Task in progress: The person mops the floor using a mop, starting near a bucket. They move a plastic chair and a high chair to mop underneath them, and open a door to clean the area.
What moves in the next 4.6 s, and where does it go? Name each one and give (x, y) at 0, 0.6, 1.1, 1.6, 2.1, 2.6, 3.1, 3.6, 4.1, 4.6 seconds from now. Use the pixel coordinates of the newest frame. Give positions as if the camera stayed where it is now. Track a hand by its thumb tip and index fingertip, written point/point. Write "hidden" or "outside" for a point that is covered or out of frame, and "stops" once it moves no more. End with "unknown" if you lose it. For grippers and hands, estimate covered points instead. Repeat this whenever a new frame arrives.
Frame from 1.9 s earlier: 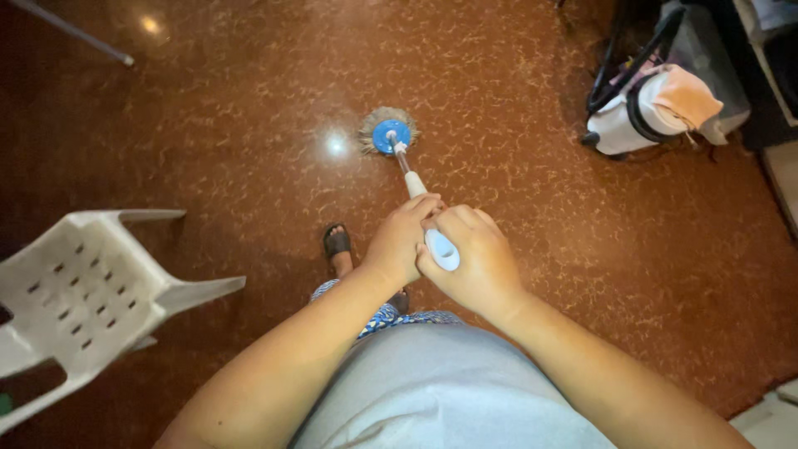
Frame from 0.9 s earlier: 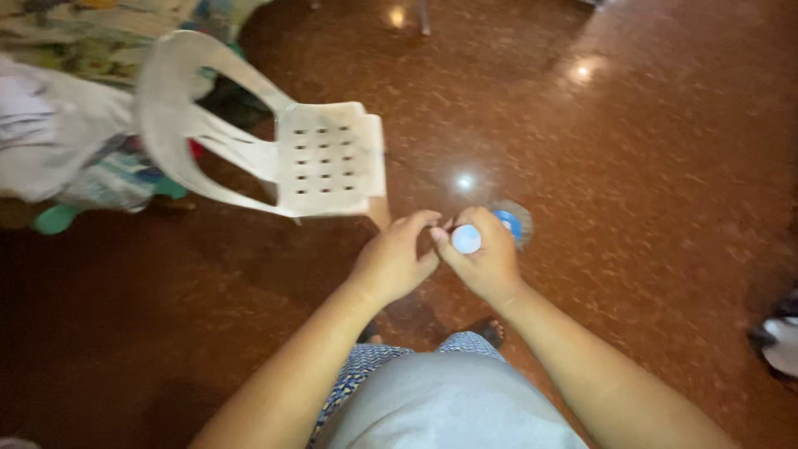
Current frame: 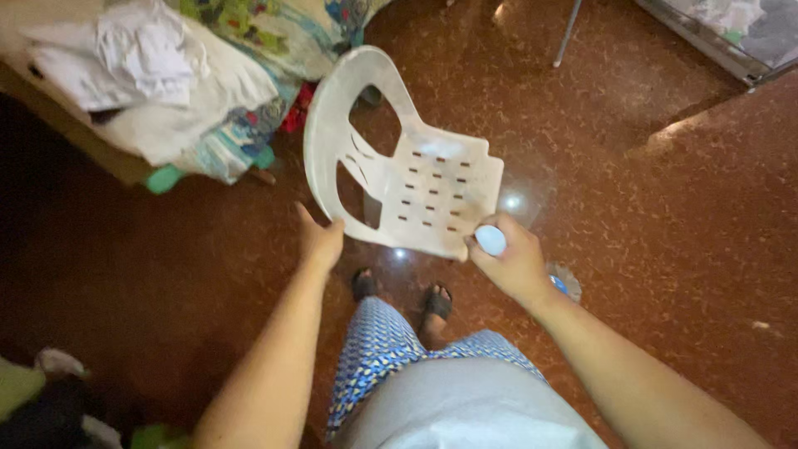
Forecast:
spin mop with blue head: (499, 247) (524, 179) (634, 132) (724, 126) (771, 92) (605, 201) (573, 284) (574, 329) (538, 331) (486, 333)
white plastic chair: (405, 181) (461, 163) (539, 129) (648, 61) (621, 118) stops
left hand: (342, 217)/(296, 199) (420, 164)/(420, 172) (538, 101)/(526, 102) (692, 20)/outside (671, 27)/outside (579, 269)/(617, 217) (572, 344)/(585, 342) (569, 388)/(590, 372) (533, 367)/(544, 356) (496, 375)/(500, 367)
right hand: (467, 239)/(483, 229) (504, 171)/(520, 166) (615, 128)/(630, 115) (743, 89)/(761, 75) outside (601, 260)/(627, 237) (569, 362)/(592, 348) (591, 432)/(613, 418) (531, 412)/(552, 390) (481, 418)/(500, 403)

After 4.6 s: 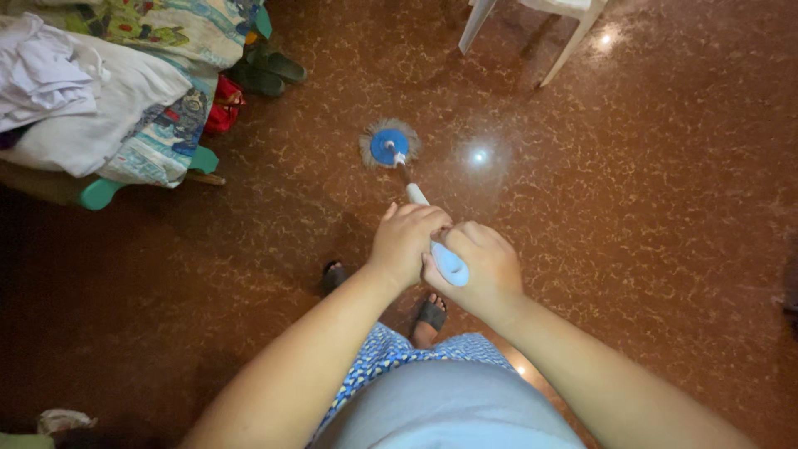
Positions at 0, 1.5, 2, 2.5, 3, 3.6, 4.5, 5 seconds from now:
spin mop with blue head: (414, 192) (186, 131) (125, 156) (152, 151) (315, 127) (161, 145) outside outside
left hand: (441, 237)/(444, 229) (236, 176)/(241, 163) (192, 194)/(198, 179) (229, 189)/(226, 176) (347, 176)/(344, 151) (156, 178)/(99, 137) outside outside
right hand: (425, 263)/(438, 243) (194, 189)/(204, 168) (149, 203)/(163, 184) (184, 207)/(192, 188) (321, 184)/(329, 166) (158, 164)/(134, 127) outside outside

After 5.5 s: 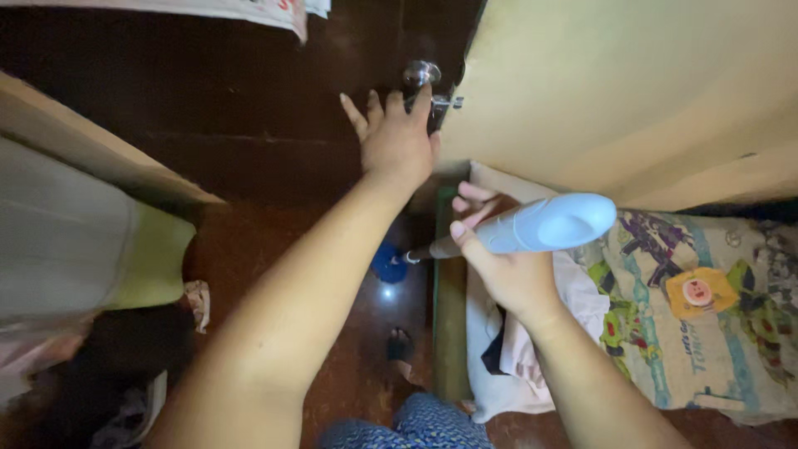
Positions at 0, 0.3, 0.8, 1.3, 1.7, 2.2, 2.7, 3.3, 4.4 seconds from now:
spin mop with blue head: (455, 246) (471, 225) (473, 225) (463, 261) (446, 400) outside outside outside outside
dark brown wooden door: (256, 100) (270, 108) (273, 114) (322, 113) (299, 152) (105, 199) (197, 287) stops
left hand: (434, 141)/(422, 91) (447, 140)/(437, 108) (432, 104)/(424, 91) (405, 212)/(402, 194) (355, 296)/(359, 285) outside outside outside outside
right hand: (460, 229)/(470, 232) (478, 205)/(488, 201) (474, 218)/(489, 187) (472, 254)/(492, 232) (458, 371)/(473, 363) outside outside outside outside

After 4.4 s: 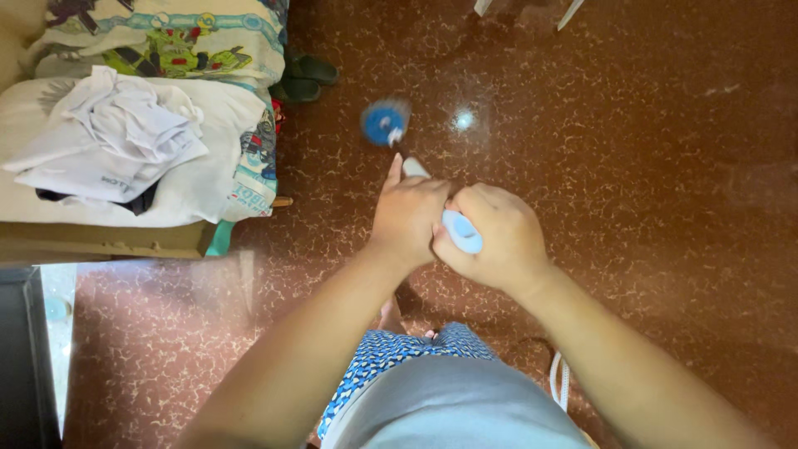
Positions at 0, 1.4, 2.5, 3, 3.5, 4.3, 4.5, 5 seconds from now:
spin mop with blue head: (413, 168) (459, 309) (578, 327) (545, 162) (603, 187) (609, 163) (616, 144) (667, 73)
left hand: (448, 220)/(447, 200) (493, 347)/(492, 312) (584, 390)/(589, 366) (533, 222)/(540, 216) (576, 262)/(591, 251) (583, 230)/(612, 220) (582, 196)/(599, 191) (635, 126)/(636, 128)
right hand: (435, 232)/(455, 219) (503, 384)/(512, 360) (591, 406)/(612, 400) (534, 226)/(553, 214) (602, 231)/(616, 236) (604, 217)/(623, 213) (606, 185)/(627, 183) (683, 108)/(710, 106)

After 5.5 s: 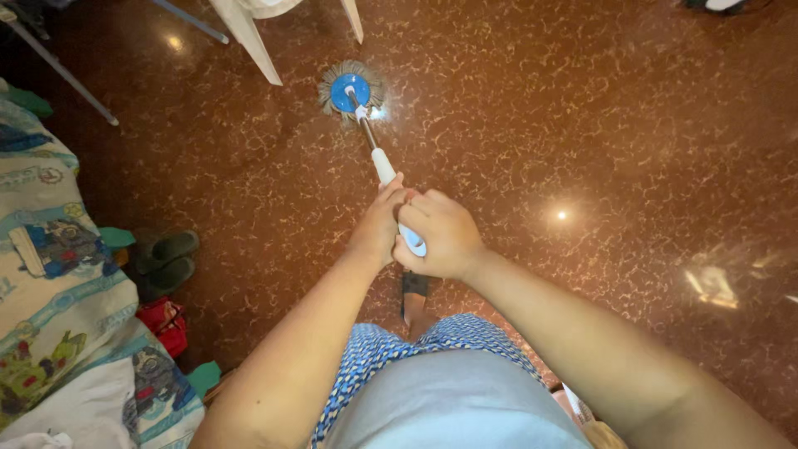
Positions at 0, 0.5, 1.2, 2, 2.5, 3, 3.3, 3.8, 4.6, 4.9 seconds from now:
spin mop with blue head: (380, 162) (488, 169) (473, 143) (411, 135) (299, 218) (302, 285) (342, 364) (430, 329) (481, 351) (361, 448)
left hand: (411, 199)/(418, 189) (517, 238)/(528, 190) (535, 230)/(525, 171) (437, 267)/(432, 227) (335, 298)/(323, 240) (304, 390)/(326, 339) outside (398, 438)/(431, 405) (501, 386)/(497, 363) outside/(382, 434)
right hand: (397, 243)/(407, 227) (494, 242)/(505, 239) (473, 216)/(471, 176) (421, 199)/(426, 175) (290, 289)/(289, 254) (272, 345)/(284, 316) (303, 421)/(312, 385) (374, 380)/(387, 357) (465, 420)/(474, 416) outside

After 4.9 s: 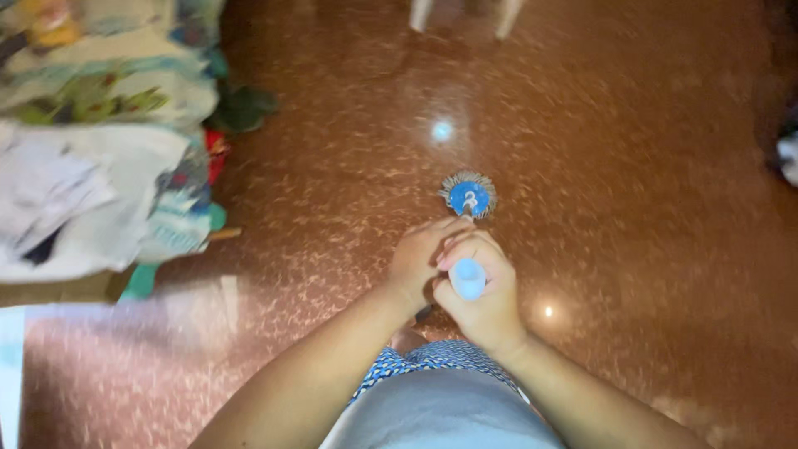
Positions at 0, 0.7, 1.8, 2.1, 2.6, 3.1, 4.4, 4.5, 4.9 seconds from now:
spin mop with blue head: (469, 222) outside outside outside (60, 441) outside outside outside outside
left hand: (477, 255)/(474, 236) outside/(207, 429) (176, 446)/(161, 433) (162, 412)/(146, 396) (154, 398)/(137, 393) (74, 444)/(65, 439) outside outside outside
right hand: (438, 282)/(446, 269) outside outside outside outside outside outside outside outside

